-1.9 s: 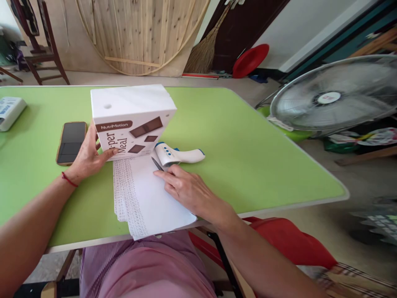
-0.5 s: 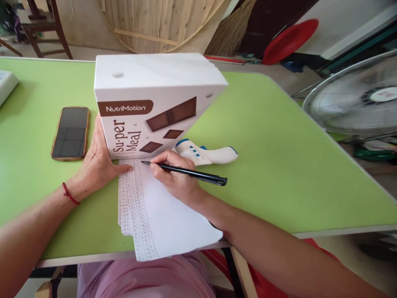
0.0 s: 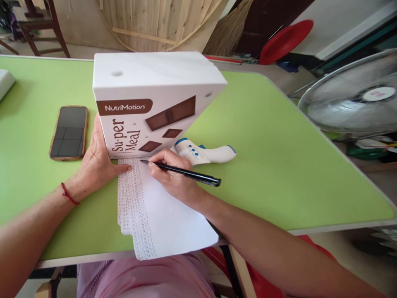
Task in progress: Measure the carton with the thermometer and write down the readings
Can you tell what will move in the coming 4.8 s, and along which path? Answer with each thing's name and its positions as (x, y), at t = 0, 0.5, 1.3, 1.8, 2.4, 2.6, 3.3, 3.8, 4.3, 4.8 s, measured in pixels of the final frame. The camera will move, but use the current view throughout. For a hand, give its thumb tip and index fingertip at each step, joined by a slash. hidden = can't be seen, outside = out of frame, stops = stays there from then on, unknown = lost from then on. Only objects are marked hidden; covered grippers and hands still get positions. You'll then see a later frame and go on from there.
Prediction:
black pen: (181, 171) (184, 170) (184, 170) (184, 171) (188, 170) (189, 170) (186, 170) (187, 170) (198, 190) (183, 208)
left hand: (127, 166)/(114, 116) (127, 166)/(114, 117) (126, 166)/(115, 118) (126, 166)/(115, 118) (126, 166)/(116, 118) (126, 166)/(115, 116) (127, 166)/(114, 118) (126, 166)/(115, 118) (127, 166)/(115, 119) (128, 151)/(114, 112)
right hand: (150, 163)/(151, 166) (152, 162)/(154, 166) (152, 162)/(155, 166) (153, 163)/(156, 167) (155, 162)/(157, 165) (156, 162)/(157, 166) (155, 162)/(156, 165) (156, 162)/(157, 165) (161, 168)/(159, 175) (181, 198)/(166, 185)

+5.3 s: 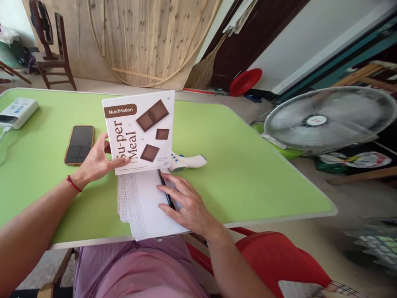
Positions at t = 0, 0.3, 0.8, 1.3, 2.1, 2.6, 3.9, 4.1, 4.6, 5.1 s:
white Super Meal carton: (140, 133) (144, 142) (144, 143) (143, 144) (144, 143) (144, 143) (143, 136) (143, 136) (144, 138) (144, 140)
white and blue infrared thermometer: (184, 162) (184, 162) (184, 162) (182, 163) (161, 191) (159, 189) (157, 188) (157, 188) (168, 192) (182, 164)
left hand: (132, 159)/(121, 136) (133, 166)/(121, 140) (133, 166)/(123, 139) (134, 168)/(122, 139) (135, 167)/(124, 142) stops
right hand: (160, 201)/(156, 188) (160, 201)/(156, 188) (183, 187)/(177, 175) (186, 171)/(181, 158) (152, 192)/(151, 192) (147, 190)/(146, 186) (143, 190)/(144, 190) (142, 190)/(143, 192) (156, 193)/(149, 188) (178, 171)/(173, 156)

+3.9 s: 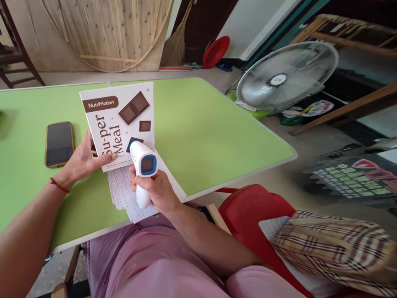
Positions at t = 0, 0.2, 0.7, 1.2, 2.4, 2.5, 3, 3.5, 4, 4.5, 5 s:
white Super Meal carton: (121, 125) (120, 125) (122, 126) (122, 128) (125, 116) (126, 117) (127, 110) stops
black pen: (156, 177) (156, 177) (156, 177) (156, 177) (168, 150) (169, 147) (160, 144) (162, 149) stops
white and blue infrared thermometer: (143, 172) (143, 173) (152, 174) (165, 145) (169, 141) stops
left hand: (119, 155)/(107, 136) (119, 155)/(107, 136) (119, 156)/(107, 136) (119, 157)/(106, 134) (109, 149)/(97, 126) (114, 155)/(99, 128) (131, 171)/(102, 134) (124, 169)/(101, 135) stops
right hand: (131, 178)/(133, 178) (130, 178)/(133, 180) (143, 177)/(137, 175) (163, 153)/(156, 139) unknown

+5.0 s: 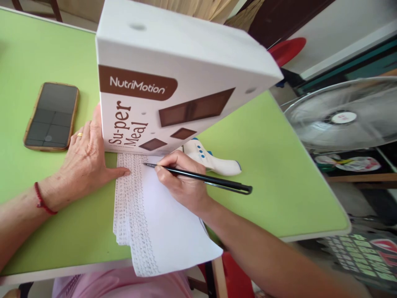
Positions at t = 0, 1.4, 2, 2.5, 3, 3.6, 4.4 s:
white Super Meal carton: (169, 89) (169, 89) (169, 89) (169, 89) (169, 89) (169, 89) (162, 119)
black pen: (198, 176) (203, 175) (202, 175) (203, 174) (201, 174) (224, 212) (188, 217)
left hand: (128, 169)/(113, 116) (127, 170)/(111, 117) (126, 169)/(111, 118) (128, 168)/(111, 119) (126, 170)/(111, 116) (126, 167)/(110, 115) (134, 156)/(119, 109)
right hand: (158, 165)/(163, 174) (165, 164)/(167, 172) (163, 163)/(167, 172) (166, 163)/(167, 172) (164, 164)/(166, 173) (181, 177)/(168, 181) (166, 203)/(166, 184)

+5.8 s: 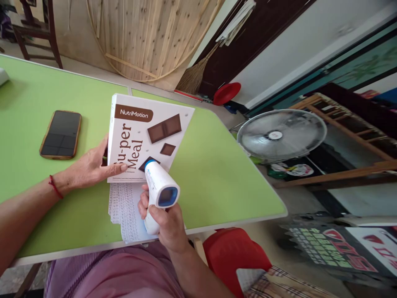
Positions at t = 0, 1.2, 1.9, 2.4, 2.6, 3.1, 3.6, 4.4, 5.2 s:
white Super Meal carton: (147, 141) (146, 142) (146, 141) (146, 142) (146, 142) (146, 142) (148, 149) hidden (143, 123)
black pen: (165, 199) (165, 199) (165, 199) (165, 199) (165, 199) (165, 199) (165, 199) (177, 211) (164, 174)
white and blue infrared thermometer: (158, 194) (157, 195) (158, 195) (210, 196) (197, 164) (177, 169) stops
left hand: (130, 168)/(128, 150) (129, 170)/(127, 148) (127, 171)/(126, 140) (130, 170)/(125, 143) (128, 170)/(124, 141) (128, 170)/(125, 141) (129, 175)/(120, 148) unknown
right hand: (145, 205)/(142, 199) (144, 205)/(138, 202) (144, 205)/(139, 196) (188, 203)/(184, 182) (184, 178)/(187, 166) (180, 175)/(169, 159) (161, 186)/(162, 188) (172, 201)/(158, 196) (145, 171)/(145, 172)

